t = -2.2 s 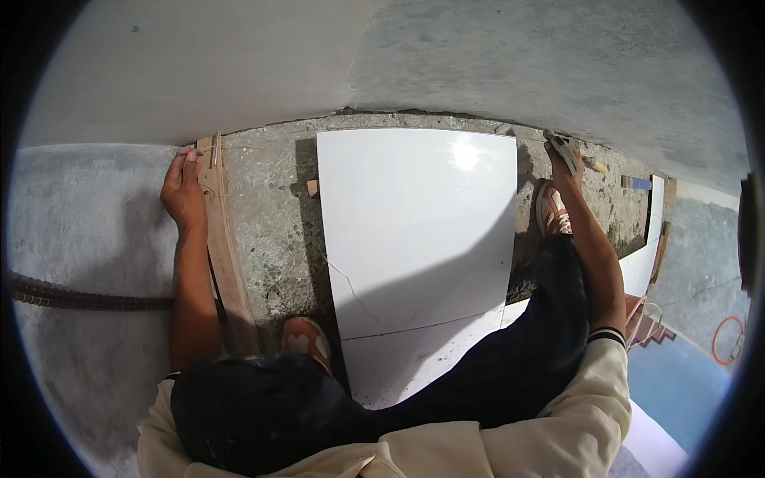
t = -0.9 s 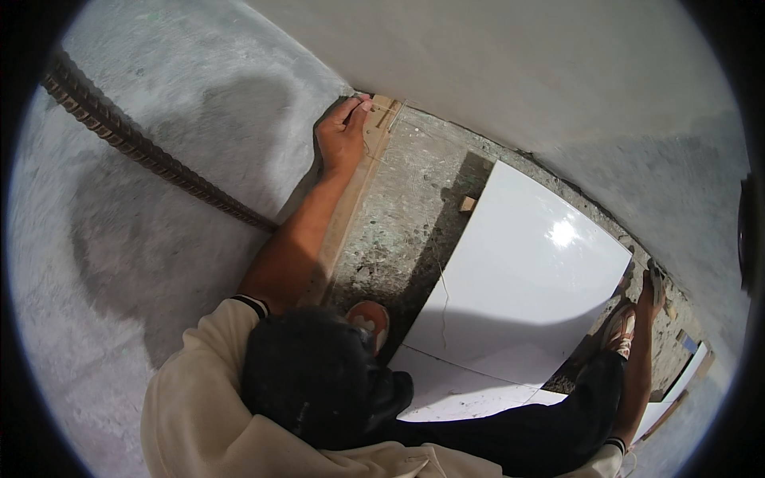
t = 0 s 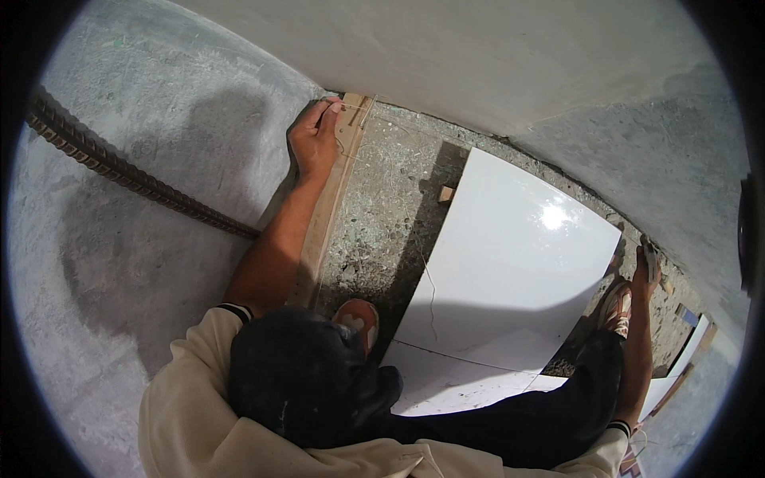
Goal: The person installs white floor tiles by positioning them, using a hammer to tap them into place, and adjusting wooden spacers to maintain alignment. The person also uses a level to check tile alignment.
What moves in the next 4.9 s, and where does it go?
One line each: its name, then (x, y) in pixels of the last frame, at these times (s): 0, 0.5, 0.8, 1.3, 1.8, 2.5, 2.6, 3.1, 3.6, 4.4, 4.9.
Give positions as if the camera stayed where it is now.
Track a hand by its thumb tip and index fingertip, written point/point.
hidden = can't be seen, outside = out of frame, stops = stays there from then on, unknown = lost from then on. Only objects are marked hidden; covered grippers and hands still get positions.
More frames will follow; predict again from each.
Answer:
claw hammer with orange and black handle: (650, 259) (649, 259) (667, 273) (460, 224) (373, 136) (390, 144) (376, 140) (393, 171) (395, 236) stops
right hand: (641, 247)/(645, 243) (638, 246)/(643, 242) (661, 266)/(665, 261) (489, 252)/(500, 243) (392, 162)/(405, 141) (398, 166)/(406, 140) (394, 160)/(403, 140) (401, 195)/(412, 185) (392, 263)/(414, 233) (624, 249)/(632, 235) (636, 233)/(635, 236)

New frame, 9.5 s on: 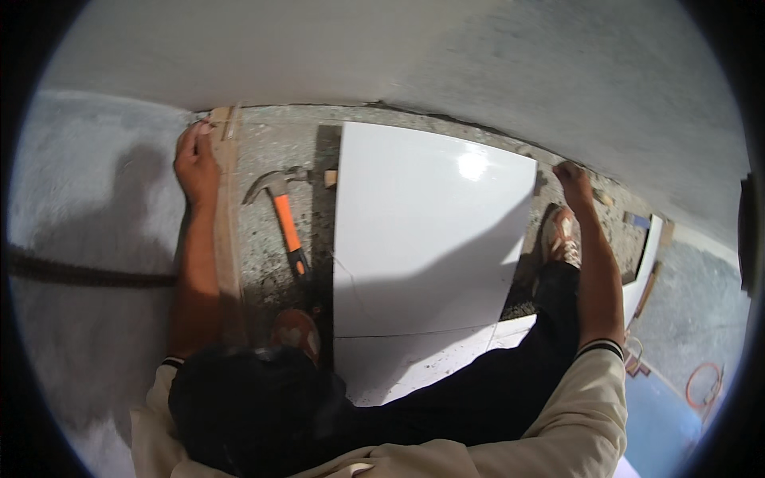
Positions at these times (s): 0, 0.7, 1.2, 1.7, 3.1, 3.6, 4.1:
left hand: (204, 128)/(205, 122) (210, 124)/(209, 118) (217, 123)/(214, 116) (219, 123)/(215, 113) (220, 121)/(217, 117) (210, 123)/(210, 115) (203, 122)/(201, 107)
right hand: (555, 168)/(557, 168) (556, 169)/(559, 170) (559, 169)/(562, 171) (560, 169)/(562, 171) (560, 169)/(562, 172) (554, 165)/(556, 165) (367, 236)/(369, 228)

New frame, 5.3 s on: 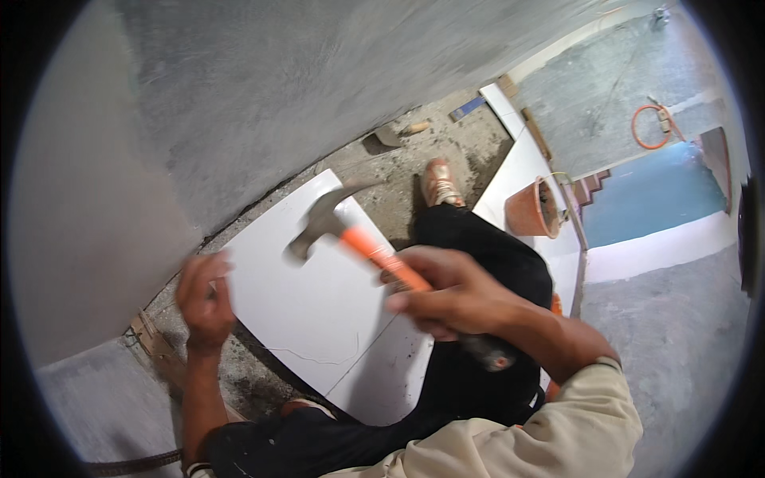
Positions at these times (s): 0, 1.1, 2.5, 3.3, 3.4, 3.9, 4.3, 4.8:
claw hammer with orange and black handle: (400, 272) (534, 133) (603, 129) (591, 113) (590, 110) (582, 98) (551, 104) (523, 119)
thin guide string: (215, 287) (401, 141) hidden hidden hidden hidden hidden (501, 95)
left hand: (220, 268)/(224, 258) (409, 141)/(398, 141) (508, 83)/(504, 84) (507, 85)/(504, 88) (506, 85)/(503, 88) (506, 84)/(502, 87) (514, 96)/(511, 99) (511, 94)/(506, 98)
right hand: (392, 301)/(387, 288) (529, 118)/(528, 128) (607, 116)/(602, 126) (594, 102)/(596, 112) (591, 101)/(593, 111) (581, 93)/(582, 99) (553, 103)/(552, 105) (526, 120)/(522, 120)

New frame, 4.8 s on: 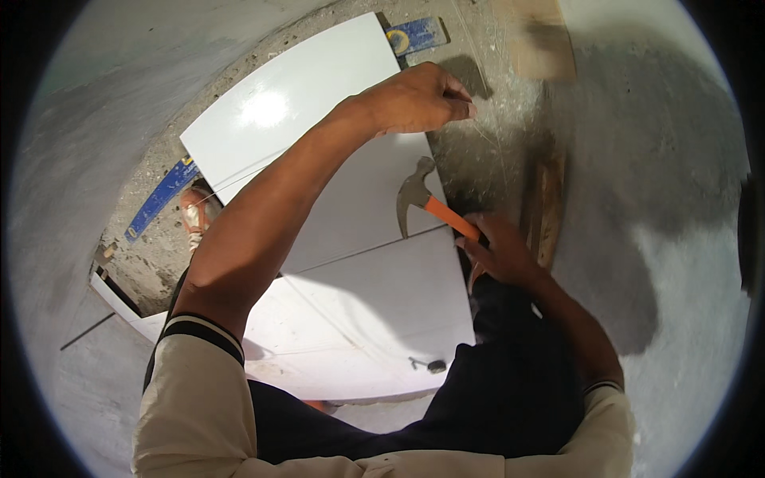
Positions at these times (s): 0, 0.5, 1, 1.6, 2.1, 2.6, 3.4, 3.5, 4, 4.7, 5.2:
claw hammer with orange and black handle: (464, 226) (461, 174) (478, 164) (473, 177) stops
large white floor tile: (317, 149) (317, 149) (317, 149) (324, 149) (327, 165) (333, 171) (331, 164) (330, 169) (314, 161) stops
brown cardboard piece: (535, 38) (535, 38) (535, 38) (535, 38) (535, 38) (535, 38) (535, 38) (535, 38) (535, 38) (531, 29) (550, 79)
thin guide string: (257, 167) (250, 133) (228, 138) (258, 87) hidden hidden (277, 63) (271, 69) (245, 104) (279, 81) (271, 88)
left hand: (473, 113)/(459, 107) (478, 37)/(461, 43) (425, 9)/(412, 22) (234, 196)/(216, 201) (241, 198)/(210, 184) (249, 200)/(218, 184) (244, 196)/(214, 177) (241, 200)/(212, 181) (226, 183)/(213, 180) (265, 119)/(259, 111) (271, 127)/(263, 116)
right hand: (461, 243)/(466, 222) (463, 194)/(464, 166) (469, 175)/(476, 157) (421, 129)/(426, 121) (419, 139)/(423, 118) (418, 142)/(421, 120) (425, 137)/(425, 118) (424, 139)/(423, 120) (439, 61)/(442, 59) (542, 25)/(559, 10) (562, 73)/(576, 44)

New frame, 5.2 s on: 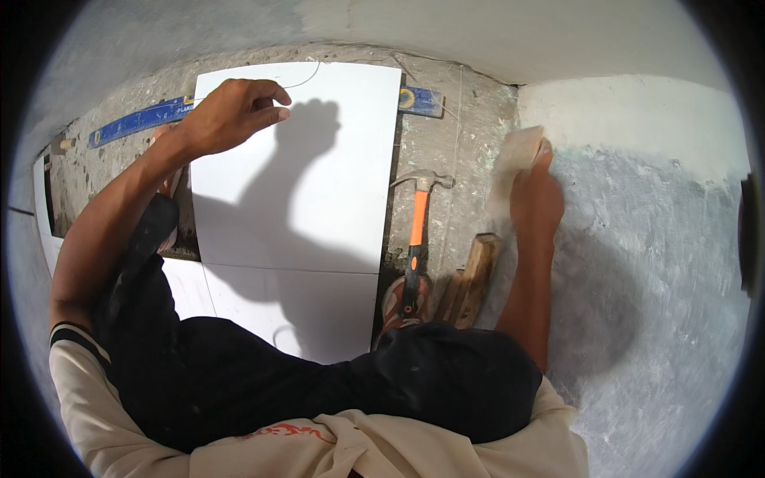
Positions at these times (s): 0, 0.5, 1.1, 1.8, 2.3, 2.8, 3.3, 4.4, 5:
brown cardboard piece: (515, 167) (537, 195) stops
thin guide string: (305, 80) (305, 81) (306, 79) (472, 92) (360, 81) (358, 79) (347, 84) (455, 97) (459, 97)
metal nail: (404, 67) (404, 67) (404, 64) (499, 110) (487, 115) (492, 111) hidden (508, 97) (514, 98)
left hand: (286, 108)/(282, 99) (286, 111)/(284, 102) (296, 117)/(292, 111) (463, 93)/(461, 81) (479, 101)/(473, 96) (475, 95)/(472, 92) (492, 123)/(493, 108) (502, 123)/(499, 93) (507, 123)/(505, 96)
right hand: (525, 174)/(545, 155) (497, 148)/(506, 146) (418, 72)/(424, 71) (494, 119)/(495, 119) (484, 123)/(486, 114) (484, 121)/(478, 114) (491, 121)/(486, 115) (461, 202)/(457, 202) (416, 251)/(420, 247)

